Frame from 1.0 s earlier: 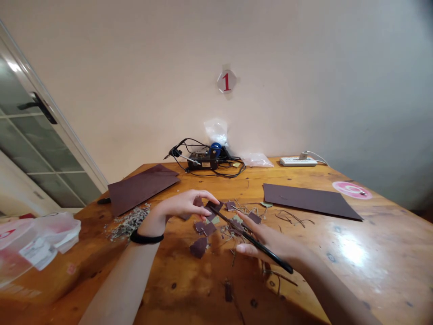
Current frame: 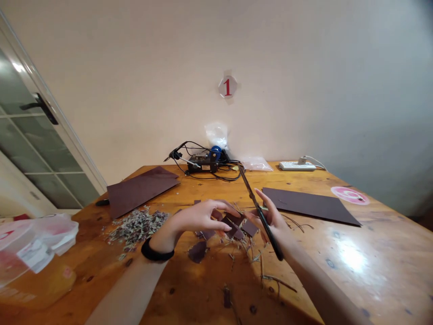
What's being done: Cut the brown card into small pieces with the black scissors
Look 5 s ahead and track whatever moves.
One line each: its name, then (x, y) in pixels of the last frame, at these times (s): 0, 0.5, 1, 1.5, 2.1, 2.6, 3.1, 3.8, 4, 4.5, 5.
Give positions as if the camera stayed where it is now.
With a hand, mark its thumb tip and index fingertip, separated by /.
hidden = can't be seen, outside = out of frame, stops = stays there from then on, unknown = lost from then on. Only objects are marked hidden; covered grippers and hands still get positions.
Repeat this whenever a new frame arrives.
black scissors: (259, 211) (257, 212) (266, 206) (265, 206) (261, 210) (282, 199) (258, 210) (267, 206) (263, 207) (264, 207) (271, 204)
small brown card square: (229, 227) (230, 224) (236, 215) (236, 211) (236, 220) (216, 206) (237, 217) (243, 213) (247, 217) (249, 215) (246, 211)
small brown card square: (236, 219) (236, 220) (242, 206) (242, 204) (248, 220) (265, 208) (247, 220) (251, 214) (251, 214) (252, 213) (264, 196)
left hand: (233, 230)/(241, 218) (235, 231)/(244, 221) (236, 210)/(235, 210) (238, 208)/(235, 214) (240, 216)/(232, 221) (222, 203)/(213, 207) (244, 212)/(235, 217) (247, 210)/(247, 216) (248, 212)/(250, 217) (248, 212)/(252, 214) (250, 215)/(245, 213)
right hand: (247, 212)/(255, 190) (243, 217)/(253, 190) (251, 208)/(262, 186) (250, 207)/(259, 190) (246, 210)/(252, 194) (262, 198)/(267, 186) (243, 213)/(248, 197) (250, 207)/(258, 193) (249, 208)/(257, 195) (249, 208)/(257, 195) (255, 203)/(261, 193)

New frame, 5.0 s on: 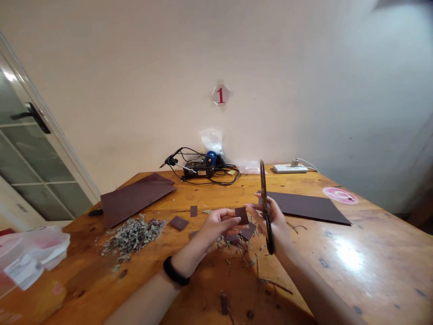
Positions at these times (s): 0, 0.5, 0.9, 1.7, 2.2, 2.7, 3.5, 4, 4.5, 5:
black scissors: (265, 208) (270, 205) (267, 205) (260, 212) (258, 217) (259, 215) (253, 216) (251, 218) (261, 211) (259, 210)
small brown card square: (242, 216) (231, 209) (214, 215) (211, 219) hidden hidden hidden hidden hidden hidden
brown card strip: (248, 231) (248, 231) (248, 231) (248, 231) (248, 231) (247, 230) (241, 228) (241, 230) (238, 221) (241, 218)
left hand: (245, 219)/(241, 218) (231, 213)/(229, 212) (212, 216)/(215, 217) (210, 218)/(209, 219) (213, 215)/(210, 219) (230, 224)/(232, 214) (232, 230)/(234, 230) (233, 233)/(231, 233) (235, 222)/(229, 228) (240, 224)/(235, 226)
right hand: (249, 207)/(255, 197) (254, 204)/(261, 194) (253, 205)/(259, 196) (256, 214)/(255, 203) (252, 226)/(255, 213) (248, 224)/(256, 213) (241, 221)/(249, 213) (242, 223)/(248, 216) (248, 209)/(251, 207) (246, 208)/(248, 206)

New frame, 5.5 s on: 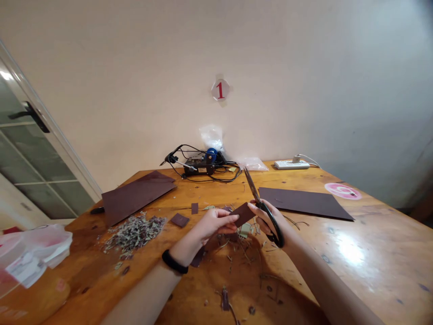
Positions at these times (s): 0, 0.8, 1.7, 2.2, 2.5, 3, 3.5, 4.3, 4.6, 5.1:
black scissors: (262, 207) (264, 206) (262, 204) (260, 210) (255, 216) (246, 227) stops
brown card strip: (242, 215) (240, 215) (213, 179) (209, 177) (208, 177) (217, 183) (226, 190) stops
left hand: (242, 217)/(236, 222) (241, 215)/(234, 222) (212, 184)/(207, 189) (208, 182)/(203, 186) (207, 182)/(202, 187) (216, 188)/(210, 193) (224, 194)/(219, 200) stops

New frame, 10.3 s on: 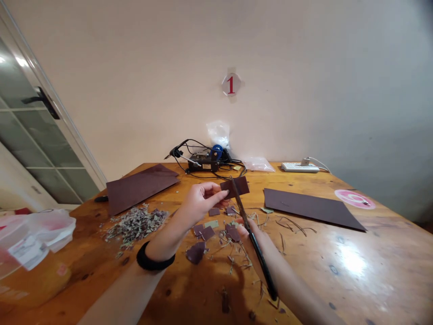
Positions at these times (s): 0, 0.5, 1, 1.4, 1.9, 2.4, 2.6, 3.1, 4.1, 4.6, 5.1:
brown card strip: (234, 187) (236, 190) (238, 192) (237, 192) (237, 192) (237, 193) (237, 193) (233, 192) (225, 197) stops
left hand: (233, 193)/(224, 198) (236, 195)/(227, 201) (237, 197)/(228, 203) (236, 196)/(227, 203) (235, 197)/(228, 202) (236, 198)/(227, 203) (236, 197)/(226, 203) (229, 194)/(231, 188) (224, 197)/(225, 192) (226, 197)/(225, 197) (226, 194)/(222, 194)
right hand: (234, 224)/(231, 221) (236, 225)/(237, 234) (239, 223)/(242, 237) (240, 223)/(246, 239) (238, 223)/(243, 239) (240, 221)/(250, 240) (241, 221)/(251, 241) (240, 222)/(242, 249) (242, 225)/(240, 252) (240, 226)/(237, 253) (238, 229)/(230, 226)

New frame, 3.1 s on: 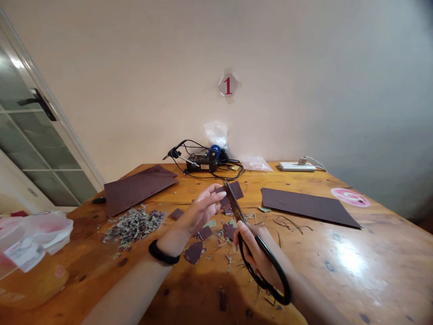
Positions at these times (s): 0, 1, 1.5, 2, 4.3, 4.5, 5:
brown card strip: (230, 191) (222, 196) (222, 196) (220, 194) (211, 189) stops
left hand: (226, 193)/(228, 187) (221, 196)/(222, 191) (223, 196)/(223, 196) (223, 194)/(220, 194) (215, 188)/(209, 192) stops
right hand: (236, 220)/(239, 247) (239, 224)/(237, 251) (237, 225)/(234, 251) (234, 228)/(227, 225) unknown

